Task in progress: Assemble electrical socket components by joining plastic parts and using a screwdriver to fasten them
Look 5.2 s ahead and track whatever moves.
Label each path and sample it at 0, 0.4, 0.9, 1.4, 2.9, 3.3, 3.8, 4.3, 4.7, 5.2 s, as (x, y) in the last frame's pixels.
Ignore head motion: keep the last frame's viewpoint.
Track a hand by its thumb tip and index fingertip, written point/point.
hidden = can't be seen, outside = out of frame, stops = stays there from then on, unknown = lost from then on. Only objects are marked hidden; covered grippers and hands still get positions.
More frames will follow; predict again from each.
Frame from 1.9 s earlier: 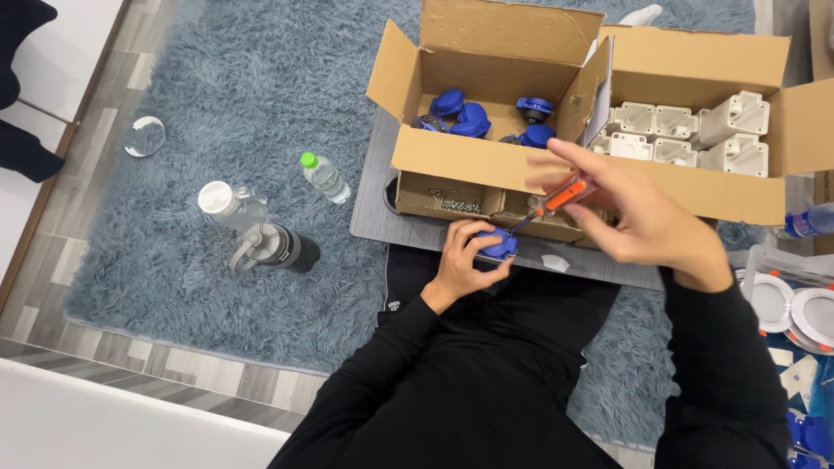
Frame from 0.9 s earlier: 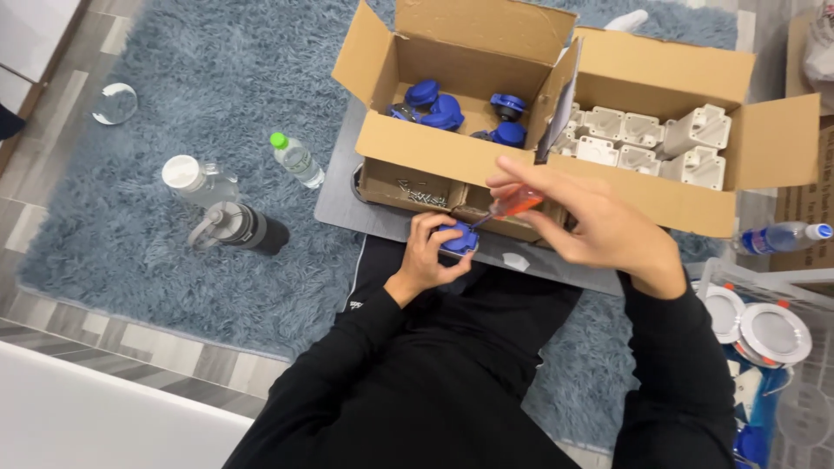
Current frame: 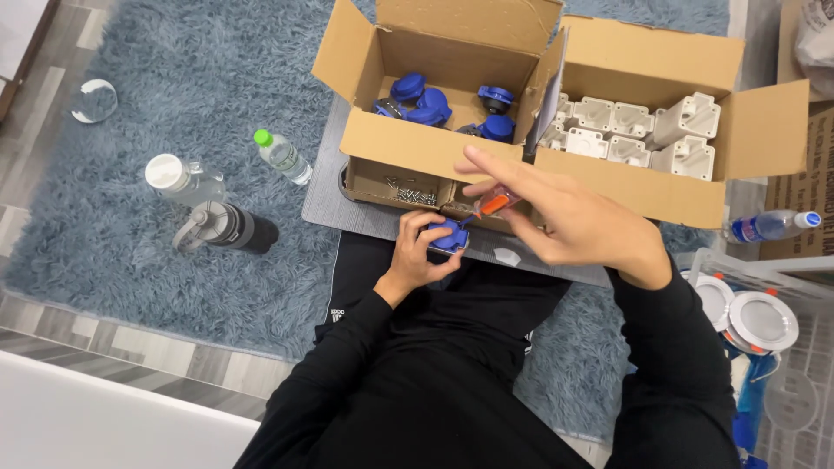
orange-handled screwdriver: (489, 205) (478, 202) (477, 201) (482, 214) (460, 203) (472, 214) (492, 217) (485, 201) (462, 197) (514, 226)
left hand: (462, 248)/(449, 230) (463, 252)/(452, 234) (462, 252)/(450, 231) (459, 255)/(447, 233) (457, 260)/(442, 235) (458, 252)/(446, 230) (458, 252)/(452, 229) (458, 251)/(451, 229) (461, 253)/(452, 227) (411, 231)/(394, 201)
right hand: (505, 213)/(470, 155) (466, 215)/(461, 174) (491, 217)/(462, 148) (462, 215)/(491, 166) (463, 236)/(467, 190) (467, 231)/(474, 195) (477, 216)/(505, 180) (485, 213)/(531, 201) (453, 202)/(478, 196) (538, 236)/(581, 237)

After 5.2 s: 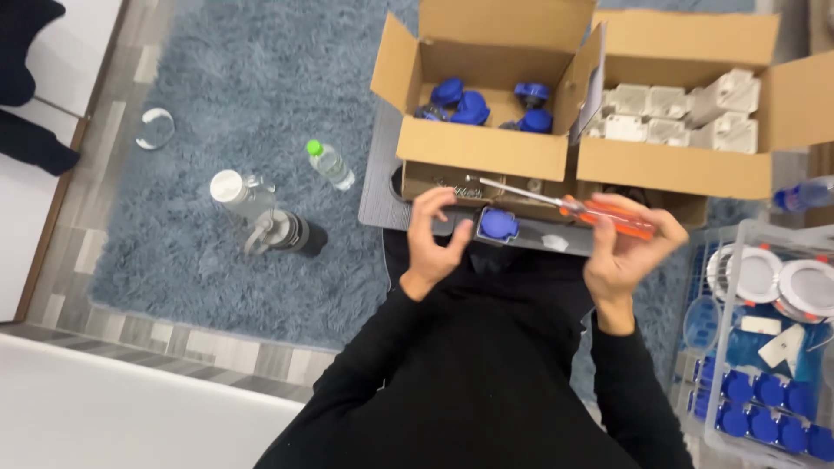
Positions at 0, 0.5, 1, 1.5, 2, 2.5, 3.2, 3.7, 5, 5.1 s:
orange-handled screwdriver: (573, 208) (604, 241) (603, 249) (599, 251) (613, 247) (576, 225) (549, 221) (545, 224) (540, 230) (535, 224)
small metal screw: (472, 179) (480, 216) (482, 225) (478, 229) (495, 244) (503, 237) (497, 239) (498, 241) hidden hidden
left hand: (472, 222)/(456, 196) (478, 227)/(482, 211) (476, 230)/(480, 222) (474, 234)/(479, 226) (492, 247)/(491, 243) (508, 251)/(504, 221) (508, 244)/(499, 222) stops
right hand: (596, 215)/(637, 213) (654, 249)/(689, 248) (655, 257)/(690, 255) (652, 258)/(687, 256) (657, 246)/(712, 223) (591, 221)/(632, 190) (546, 230)/(574, 190) (531, 214)/(551, 181) (545, 242)/(529, 198) (534, 239)/(530, 195)

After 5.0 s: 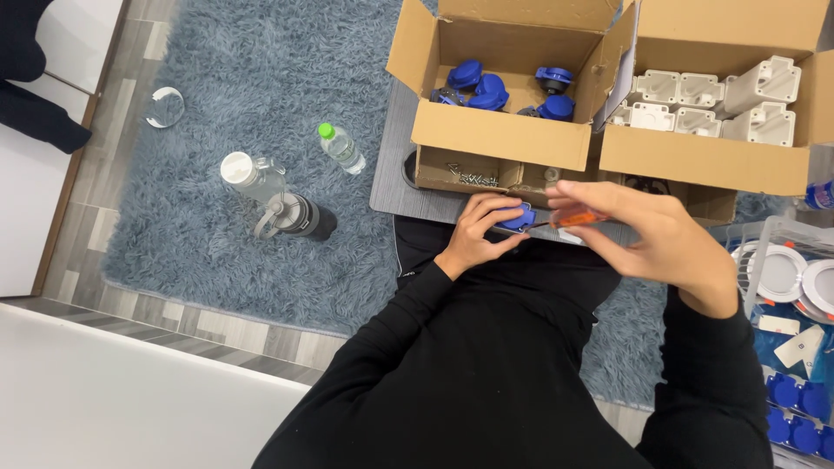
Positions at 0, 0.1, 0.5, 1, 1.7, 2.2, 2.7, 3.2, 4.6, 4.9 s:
orange-handled screwdriver: (569, 219) (564, 212) (574, 211) (564, 212) (563, 210) (561, 210) (564, 219) (559, 214) (587, 203) (543, 189)
right hand: (573, 231)/(560, 184) (561, 227)/(561, 182) (539, 201)/(564, 165) (558, 228)/(551, 180) (567, 225)/(551, 163) (533, 214)/(557, 174) (576, 233)/(549, 177) (538, 218)/(554, 180) (608, 214)/(650, 192) (546, 201)/(568, 192)

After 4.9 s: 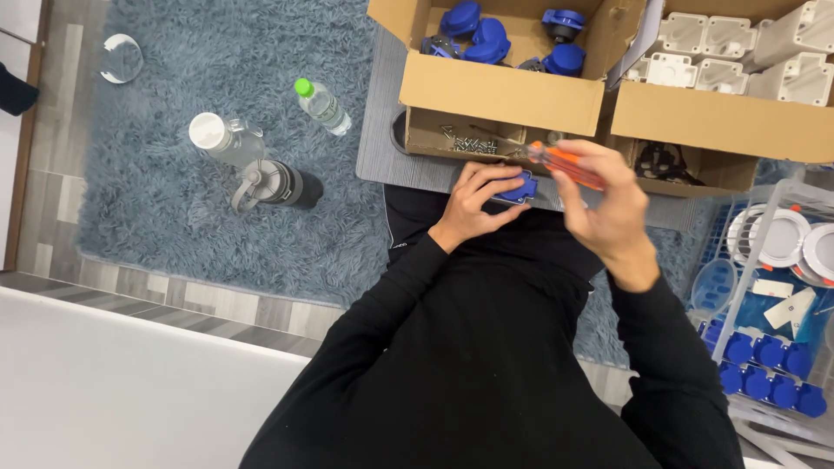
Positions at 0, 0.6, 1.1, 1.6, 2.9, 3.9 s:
orange-handled screwdriver: (550, 156) (531, 149) (602, 183) (608, 207) (591, 216) (560, 223)
small metal screw: hidden hidden (489, 135) (487, 176) (470, 173) (452, 189)
left hand: (527, 204)/(525, 182) (528, 204)/(527, 181) (486, 174)/(474, 141) (481, 184)/(489, 171) (456, 172)/(455, 166) (439, 182)/(439, 177)
right hand: (552, 170)/(579, 161) (535, 159)/(557, 149) (643, 203)/(680, 202) (659, 223)/(691, 218) (635, 237)/(666, 232) (592, 242)/(633, 230)

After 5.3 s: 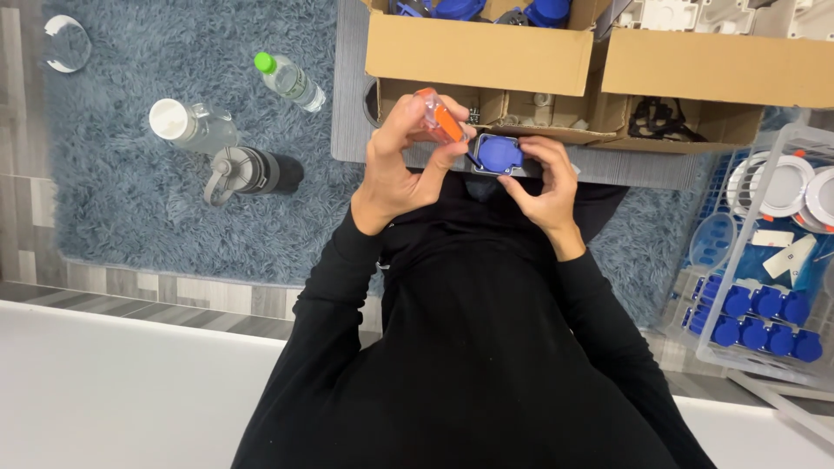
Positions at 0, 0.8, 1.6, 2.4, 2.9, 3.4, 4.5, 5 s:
orange-handled screwdriver: (444, 125) (461, 135) (478, 149) (482, 151) (485, 157) (490, 154) (494, 153) (497, 153)
left hand: (461, 144)/(425, 98) (483, 143)/(470, 115) (473, 154)/(502, 113) (470, 142)/(512, 111) (490, 161)/(513, 128) (481, 153)/(515, 124) (513, 172)/(522, 120) (512, 172)/(528, 124)

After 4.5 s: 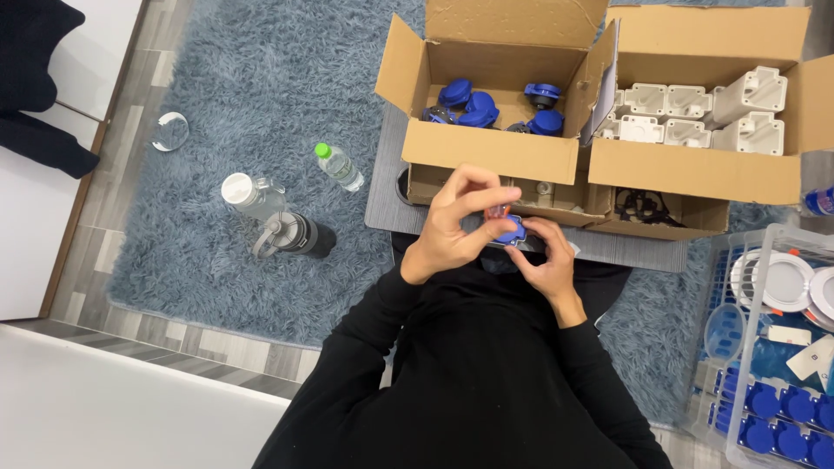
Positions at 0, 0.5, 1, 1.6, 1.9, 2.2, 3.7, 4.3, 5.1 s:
left hand: (513, 227)/(518, 188) (512, 226)/(522, 190) (503, 224)/(527, 206) (495, 224)/(525, 211) (503, 229)/(521, 199) (509, 235)/(519, 201) (502, 224)/(531, 202) (511, 234)/(519, 192) (499, 225)/(518, 196)

